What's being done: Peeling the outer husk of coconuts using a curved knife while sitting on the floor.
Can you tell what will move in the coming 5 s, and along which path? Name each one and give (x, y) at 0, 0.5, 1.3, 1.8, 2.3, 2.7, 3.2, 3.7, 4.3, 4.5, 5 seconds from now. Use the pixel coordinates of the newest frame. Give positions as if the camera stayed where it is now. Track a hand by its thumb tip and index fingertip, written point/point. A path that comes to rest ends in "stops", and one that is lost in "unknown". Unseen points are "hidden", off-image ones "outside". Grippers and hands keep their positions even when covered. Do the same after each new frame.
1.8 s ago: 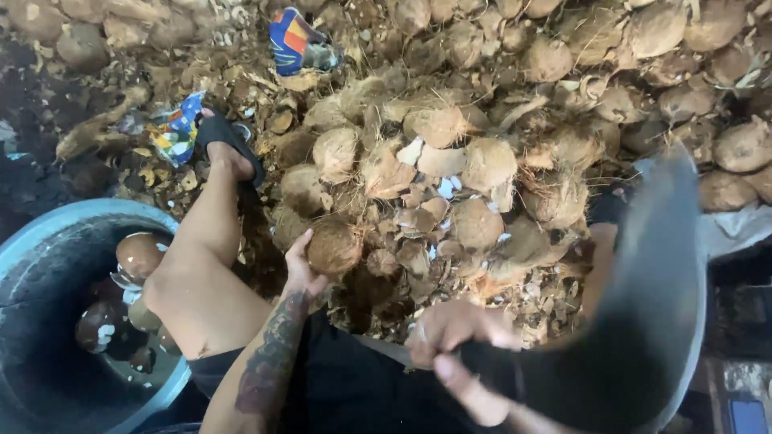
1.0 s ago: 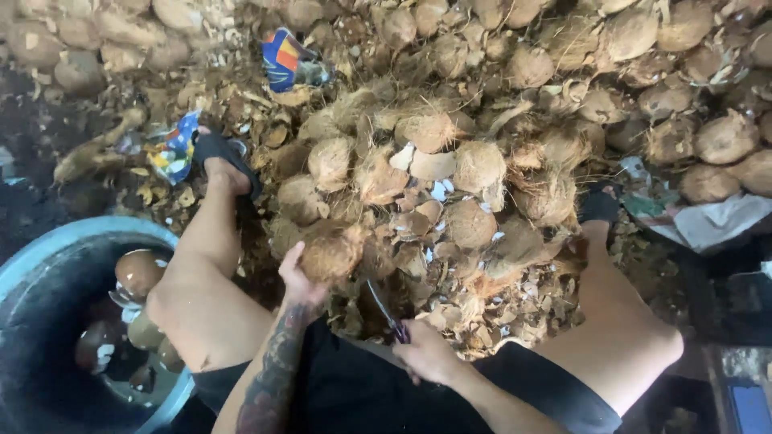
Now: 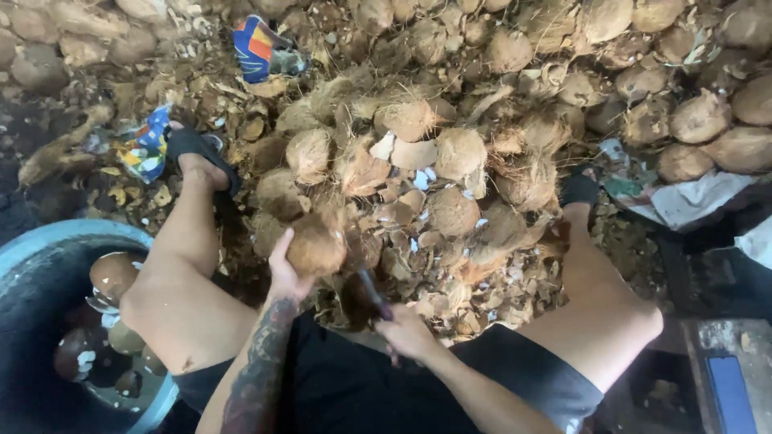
round brown coconut: (316, 247) (325, 246) (331, 247) (324, 252) (327, 252) (324, 255) (323, 255) (327, 268) (332, 258) stops
curved knife: (369, 287) (370, 287) (434, 296) (389, 286) (385, 293) (411, 335) (588, 282) (430, 282) (442, 280) (562, 405) (550, 333)
left hand: (288, 232)/(311, 226) (309, 238)/(320, 227) (310, 241)/(316, 219) (296, 235)/(317, 229) (304, 230)/(329, 227) (298, 233)/(320, 231) (293, 233)/(324, 233) (300, 249)/(318, 246) (302, 239)/(329, 233) (312, 239)/(324, 232) (304, 234)/(330, 236)
right hand: (384, 333)/(384, 331) (388, 338)/(390, 336) (405, 347)/(404, 343) (397, 334)/(400, 338) (402, 341)/(402, 342) (406, 347)/(402, 339) (459, 359)/(472, 341) (421, 329)/(419, 329) (426, 325)/(428, 321) (425, 343)/(427, 342) (434, 345)/(461, 284)

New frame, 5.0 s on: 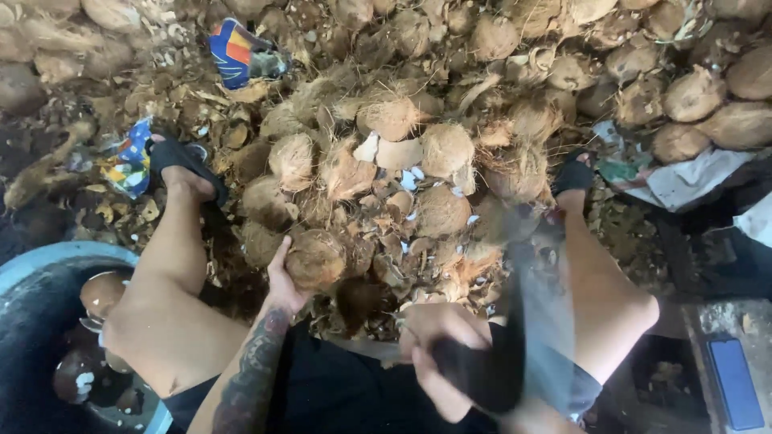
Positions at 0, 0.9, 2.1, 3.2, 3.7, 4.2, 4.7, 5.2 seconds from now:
round brown coconut: (315, 259) (320, 257) (312, 253) (322, 260) (312, 253) (302, 248) (320, 266) (315, 259)
curved knife: (531, 338) (396, 270) (360, 293) (360, 297) (372, 294) (349, 288) (563, 411) (533, 339)
right hand: (415, 354)/(439, 291) (406, 334)/(407, 333) (372, 332)/(372, 330) (380, 340)/(376, 333) (380, 339)/(375, 321) (380, 341)/(373, 324) (398, 363)/(409, 364) (402, 360)/(403, 357)

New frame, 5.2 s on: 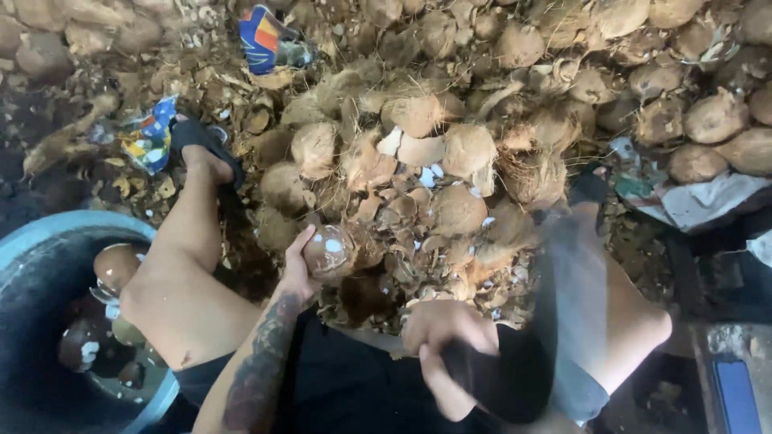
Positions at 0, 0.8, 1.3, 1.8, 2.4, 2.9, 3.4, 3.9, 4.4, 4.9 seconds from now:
round brown coconut: (329, 252) (334, 258) (329, 257) (318, 250) (325, 253) (328, 255) (326, 263) (341, 258) (346, 255) (340, 263)
curved knife: (552, 338) (395, 296) (375, 292) (356, 282) (365, 285) (358, 286) (469, 400) (582, 327) (449, 311) (468, 273)
left hand: (308, 232)/(329, 237) (306, 235)/(324, 234) (304, 234)/(323, 233) (297, 233)/(316, 234) (304, 231)/(324, 233) (312, 232)/(336, 238) (307, 232)/(332, 239) (321, 238)/(336, 242) (324, 239)/(341, 235) (318, 239)/(338, 241)
right hand: (420, 351)/(423, 347) (402, 328)/(401, 337) (393, 335)/(389, 334) (390, 333)/(384, 333) (391, 329)/(387, 325) (393, 344)/(384, 324) (410, 339)/(407, 324) (431, 352)/(441, 349) (403, 366)/(409, 353) (433, 350)/(437, 347)

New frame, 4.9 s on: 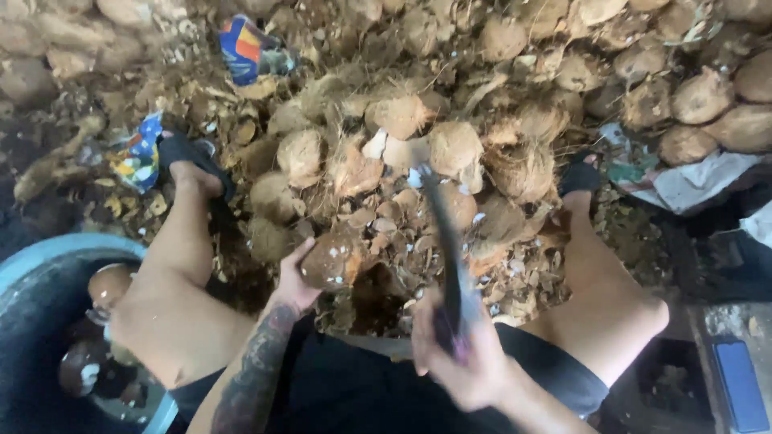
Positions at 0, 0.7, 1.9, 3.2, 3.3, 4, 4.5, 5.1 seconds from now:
round brown coconut: (330, 263) (329, 258) (315, 251) (315, 261) (316, 257) (323, 261) (311, 263) (324, 264)
curved knife: (451, 265) (572, 406) (393, 266) (413, 255) (510, 292) (399, 258) (383, 292) (382, 294)
left hand: (306, 241)/(327, 241) (308, 237)/(324, 237) (289, 232)/(309, 229) (287, 241)/(314, 235) (299, 241)/(318, 237) (281, 246)/(324, 231) (288, 236)/(321, 241) (298, 242)/(321, 241)
right hand: (421, 344)/(424, 340) (408, 356)/(418, 356) (391, 335)/(395, 325) (400, 329)/(401, 319) (409, 345)/(415, 339) (376, 313)/(374, 298) (392, 333)/(387, 325) (391, 327)/(390, 310)

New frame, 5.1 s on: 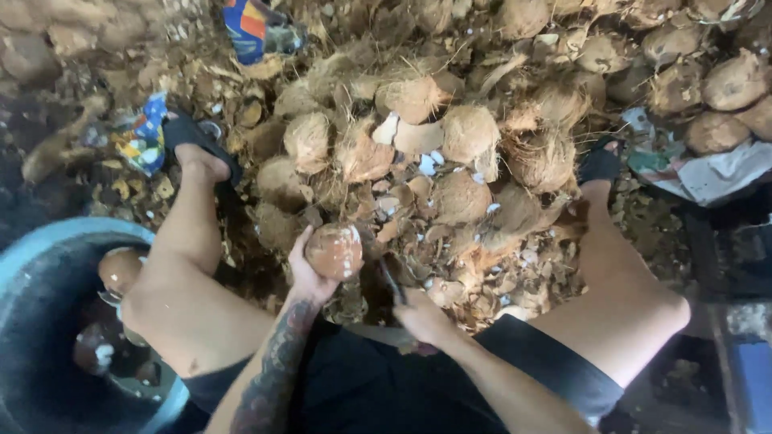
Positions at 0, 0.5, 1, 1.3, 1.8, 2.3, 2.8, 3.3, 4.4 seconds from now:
curved knife: (392, 283) (390, 283) (376, 278) (395, 277) (366, 300) (363, 288) (364, 291) (357, 297) (409, 252)
left hand: (308, 229)/(332, 228) (301, 234)/(323, 229) (313, 226)/(337, 228) (310, 226)/(336, 230) (329, 225)/(337, 233) (326, 227)/(332, 237) (324, 228)/(338, 235) (304, 232)/(328, 233) (293, 227)/(339, 222)
right hand: (401, 316)/(400, 299) (402, 314)/(399, 305) (399, 325)/(390, 317) (402, 315)/(400, 309) (410, 349)/(401, 321) (400, 318)/(399, 312) (404, 318)/(396, 306) (389, 328)/(391, 320) (405, 304)/(414, 305)

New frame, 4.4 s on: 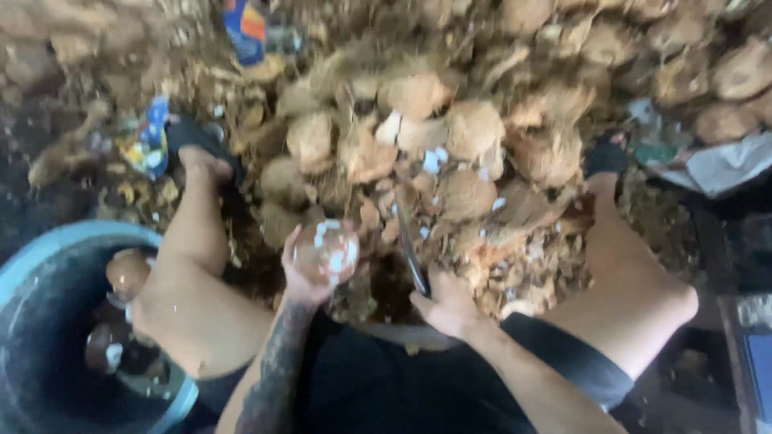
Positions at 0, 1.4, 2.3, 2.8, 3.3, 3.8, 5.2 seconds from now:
round brown coconut: (326, 252) (334, 259) (346, 255) (340, 252) (336, 259) (355, 260) (343, 257)
curved knife: (411, 256) (400, 263) (362, 300) (375, 286) (388, 270) (419, 240) (394, 257)
left hand: (295, 233)/(341, 227) (312, 227)/(353, 222) (317, 231)/(340, 233) (311, 232)/(332, 230) (314, 230)/(332, 234) (321, 239)/(349, 236) (323, 228)/(339, 234)
right hand: (409, 308)/(418, 309) (398, 310)/(404, 301) (372, 329)/(396, 309) (377, 315)/(398, 306) (381, 291)/(400, 292) (407, 258)/(417, 262) (389, 282)/(403, 273)

